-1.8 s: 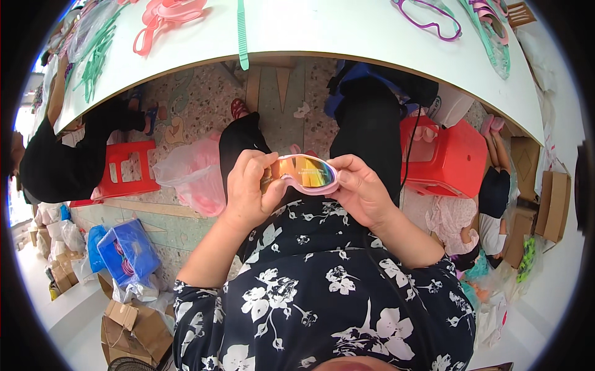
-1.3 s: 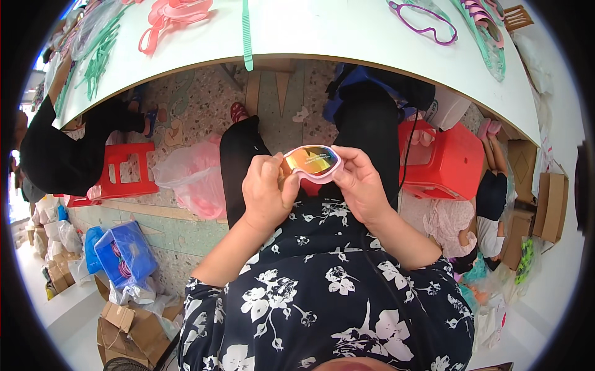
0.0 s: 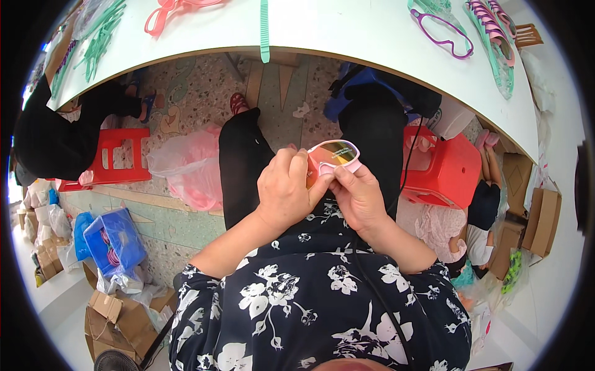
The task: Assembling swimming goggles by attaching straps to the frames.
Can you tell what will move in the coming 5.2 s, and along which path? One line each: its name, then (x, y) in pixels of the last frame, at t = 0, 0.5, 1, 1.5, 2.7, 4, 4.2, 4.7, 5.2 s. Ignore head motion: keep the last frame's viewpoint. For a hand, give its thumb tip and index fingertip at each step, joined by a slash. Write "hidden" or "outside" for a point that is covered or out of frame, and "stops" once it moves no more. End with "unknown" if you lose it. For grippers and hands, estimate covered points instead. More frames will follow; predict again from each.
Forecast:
mirrored goggle lens with pink seal: (321, 160) (327, 165) (327, 164) (330, 166) (324, 177) (325, 184) (322, 182) stops
left hand: (329, 176)/(306, 153) (338, 186)/(309, 155) (339, 185)/(311, 156) (344, 193)/(315, 158) (323, 192)/(308, 163) (331, 209)/(311, 176) (327, 205)/(307, 174) (334, 213)/(312, 176) (318, 198)/(310, 164)
right hand: (340, 167)/(332, 153) (330, 177)/(334, 155) (330, 173)/(332, 154) (332, 173)/(332, 156) (336, 206)/(339, 163) (329, 191)/(334, 171) (329, 192)/(332, 168) (328, 191)/(331, 168) (330, 196)/(332, 163)

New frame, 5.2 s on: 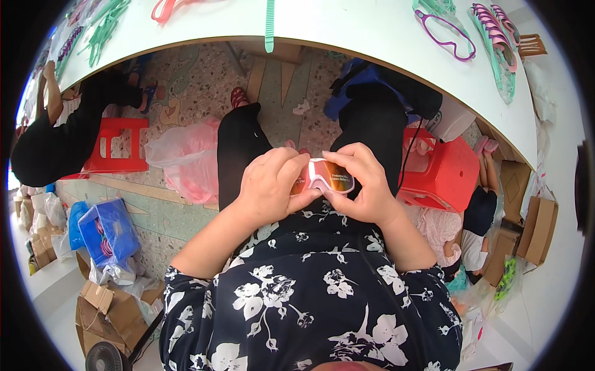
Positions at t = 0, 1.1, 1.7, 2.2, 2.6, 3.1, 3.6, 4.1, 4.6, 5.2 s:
mirrored goggle lens with pink seal: (318, 173) (327, 141) (295, 136) (297, 144) (290, 145) (294, 152) (279, 152) (332, 186) (301, 204) (307, 153)
purple goggle frame with green strap: (447, 35) (447, 35) (447, 35) (446, 37) (463, 53) (469, 57) (489, 26) (394, 112) (339, 157) (322, 149)
left hand: (314, 191)/(307, 156) (259, 118)/(270, 119) (305, 143)/(309, 133) (313, 150)/(315, 140) (310, 154)/(312, 143) (311, 161)/(312, 149) (305, 168)/(307, 146) (351, 203)/(360, 173) (301, 222)/(314, 192) (326, 162)/(327, 148)
right hand: (326, 189)/(329, 156) (330, 162)/(344, 141) (306, 167)/(314, 141) (446, 59)/(449, 50) (459, 56)/(463, 64) (474, 59)/(478, 71) (503, 49)/(505, 40) (390, 140)/(396, 130) (352, 151)/(337, 137) (343, 153)/(342, 136)

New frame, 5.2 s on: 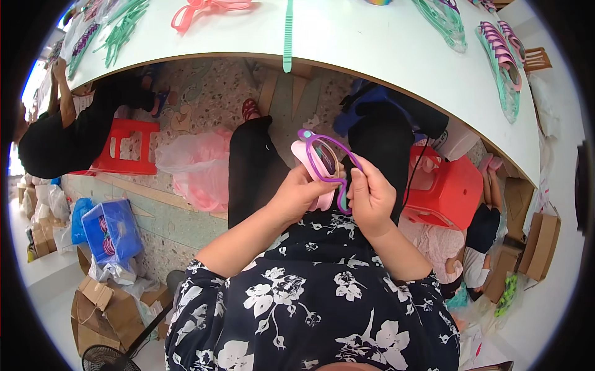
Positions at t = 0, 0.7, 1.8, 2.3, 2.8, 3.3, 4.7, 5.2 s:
mirrored goggle lens with pink seal: (318, 171) (314, 166) (379, 183) (376, 183) (377, 192) stops
purple goggle frame with green strap: (333, 168) (324, 165) (383, 184) (383, 180) (384, 188) (386, 187) (379, 181) (379, 186)
left hand: (336, 180)/(337, 167) (329, 172)/(334, 160) (383, 181)/(375, 154) (378, 181)/(377, 159) (379, 191)/(381, 169) (375, 180)/(377, 171) (357, 198)/(353, 188) (367, 193)/(360, 186)
right hand: (352, 172)/(352, 156) (341, 177)/(338, 165) (383, 165)/(383, 157) (386, 188)/(391, 181) (388, 191)/(388, 175) (385, 187)/(384, 174) (372, 200)/(386, 187) (377, 198)/(391, 183)

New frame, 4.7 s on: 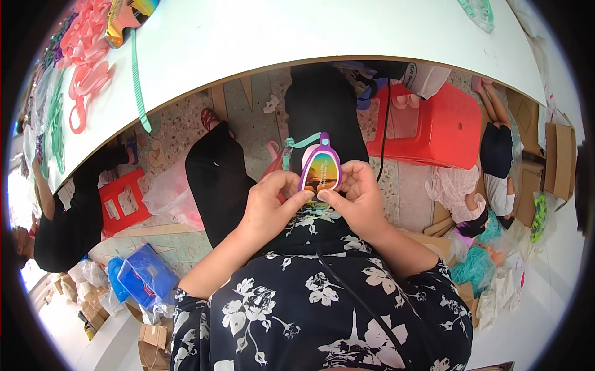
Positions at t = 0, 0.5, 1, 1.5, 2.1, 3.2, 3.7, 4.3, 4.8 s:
mirrored goggle lens with pink seal: (320, 179) (324, 178) (327, 183) (306, 171) (329, 192) (330, 193) (324, 186) (326, 177) (328, 178)
purple goggle frame with green strap: (319, 174) (323, 175) (325, 184) (305, 175) (328, 190) (329, 190) (320, 184) (324, 175) (325, 177)
left hand: (307, 196)/(299, 187) (317, 187)/(307, 180) (315, 182)/(305, 171) (275, 162)/(276, 148) (319, 181)/(319, 164) (327, 169)/(316, 170) (303, 177)/(306, 177) (327, 190)/(311, 179) (319, 188)/(308, 175)
right hand: (323, 195)/(338, 171) (331, 188)/(345, 162) (339, 181)/(319, 163) (305, 208)/(329, 162) (339, 176)/(338, 170) (334, 181)/(337, 165) (323, 194)/(328, 154) (327, 178)/(333, 143) unknown

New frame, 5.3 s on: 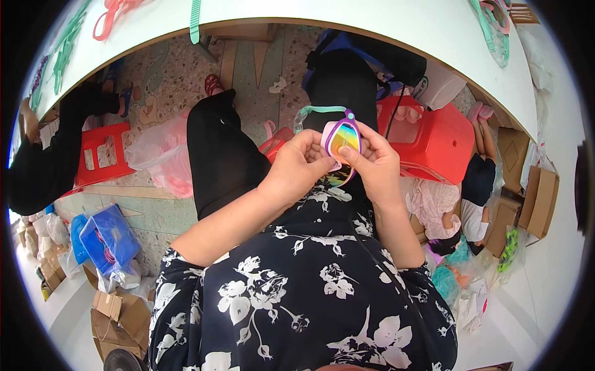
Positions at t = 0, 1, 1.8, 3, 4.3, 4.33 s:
mirrored goggle lens with pink seal: (342, 150) (338, 149) (332, 150) (322, 165) (310, 177) (309, 177)
purple goggle frame with green strap: (341, 148) (338, 149) (332, 150) (319, 165) (309, 178) (309, 179)
left hand: (334, 161)/(335, 145) (322, 156)/(323, 137) (325, 162)/(317, 140) (309, 164)/(331, 131) (303, 186)/(300, 155) (303, 187)/(301, 156)
right hand: (344, 150)/(350, 122) (333, 147)/(341, 123) (328, 150)/(339, 122) (311, 154)/(303, 124) (311, 196)/(322, 156) (312, 197)/(321, 157)

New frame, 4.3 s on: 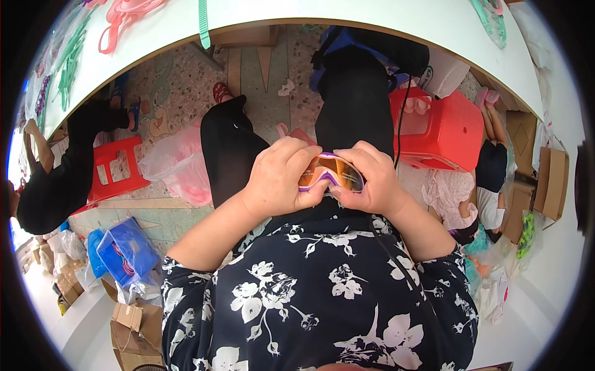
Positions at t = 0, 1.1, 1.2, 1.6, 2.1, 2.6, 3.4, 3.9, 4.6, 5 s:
mirrored goggle lens with pink seal: (328, 172) (329, 165) (331, 165) (332, 161) (330, 161) (340, 167) (331, 151) (332, 155) (334, 165) (330, 171)
purple goggle frame with green strap: (328, 173) (330, 167) (331, 166) (332, 163) (329, 162) (339, 167) (330, 152) (331, 156) (334, 166) (330, 173)
left hand: (323, 182)/(319, 152) (324, 188)/(318, 151) (326, 183)/(323, 149) (331, 174)/(323, 146) (326, 159)/(321, 145) (335, 183)/(334, 156) (327, 159)/(323, 135) (327, 160)/(323, 142) (327, 190)/(322, 145) (323, 194)/(317, 150)
right hand: (332, 191)/(338, 151) (335, 184)/(343, 150) (335, 181)/(344, 146) (337, 183)/(330, 148) (329, 178)/(329, 146) (346, 167)/(343, 155) (343, 177)/(337, 142) (333, 175)/(337, 145) (344, 185)/(341, 150) (350, 195)/(341, 153)

